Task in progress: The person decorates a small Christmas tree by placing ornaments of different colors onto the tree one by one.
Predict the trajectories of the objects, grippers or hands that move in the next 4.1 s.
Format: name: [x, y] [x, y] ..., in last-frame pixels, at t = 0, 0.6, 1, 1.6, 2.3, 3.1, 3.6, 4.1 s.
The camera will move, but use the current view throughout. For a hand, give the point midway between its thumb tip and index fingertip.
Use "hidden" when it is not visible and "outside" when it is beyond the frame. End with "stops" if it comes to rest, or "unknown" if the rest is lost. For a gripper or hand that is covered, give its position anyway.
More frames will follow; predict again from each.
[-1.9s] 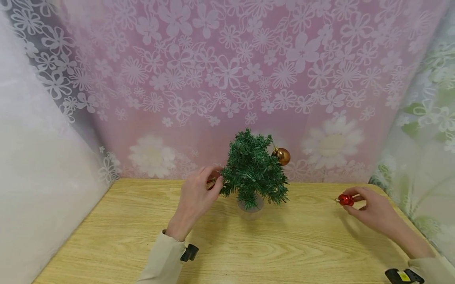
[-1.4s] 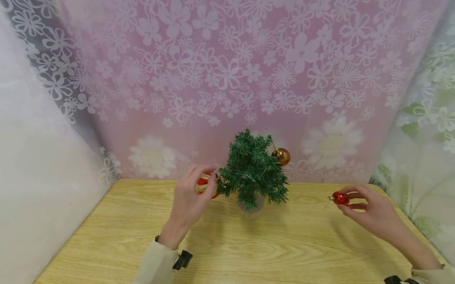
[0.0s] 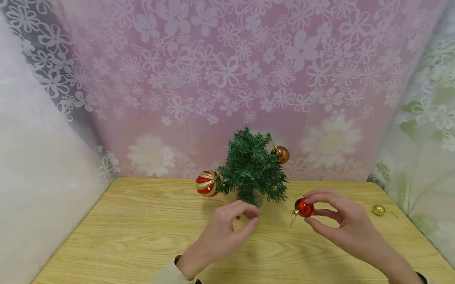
small red ball ornament: [304, 207] [289, 216] [285, 219] [290, 224] [281, 236] [263, 230] [261, 224] [262, 200]
left hand: [265, 218] [275, 224] [277, 230] [265, 216] [265, 213] [266, 218] [261, 208] [259, 180]
right hand: [311, 214] [296, 221] [291, 226] [290, 229] [280, 229] [276, 223] [274, 215] [273, 186]

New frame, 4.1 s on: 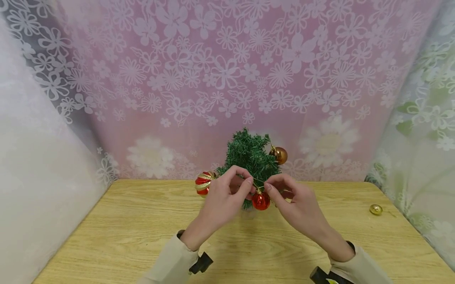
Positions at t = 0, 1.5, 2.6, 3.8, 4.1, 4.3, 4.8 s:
small red ball ornament: [261, 200] [260, 185] [264, 183] stops
left hand: [258, 181] [254, 168] [252, 182] [232, 176] [233, 178] [234, 179] [250, 183]
right hand: [271, 186] [270, 171] [320, 183] [379, 205] [376, 207] [372, 208] [367, 211]

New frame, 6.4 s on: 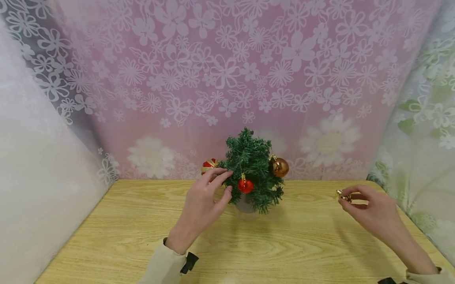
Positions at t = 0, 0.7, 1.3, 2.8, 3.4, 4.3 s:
small gold ornament: [346, 197] [328, 203] [304, 215] [288, 235] [292, 237] [258, 228]
left hand: [237, 180] [231, 176] [255, 205] [270, 222] [274, 232] [258, 214]
right hand: [344, 198] [329, 210] [307, 221] [285, 240] [280, 237] [267, 216]

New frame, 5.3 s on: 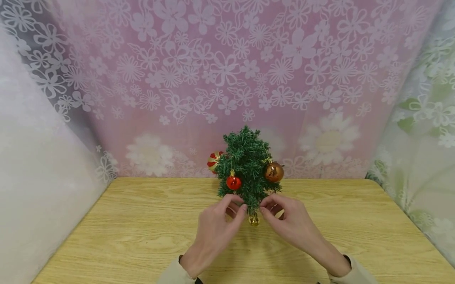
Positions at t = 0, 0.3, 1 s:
left hand: [250, 205] [241, 188] [250, 181]
right hand: [264, 210] [272, 211] [281, 210]

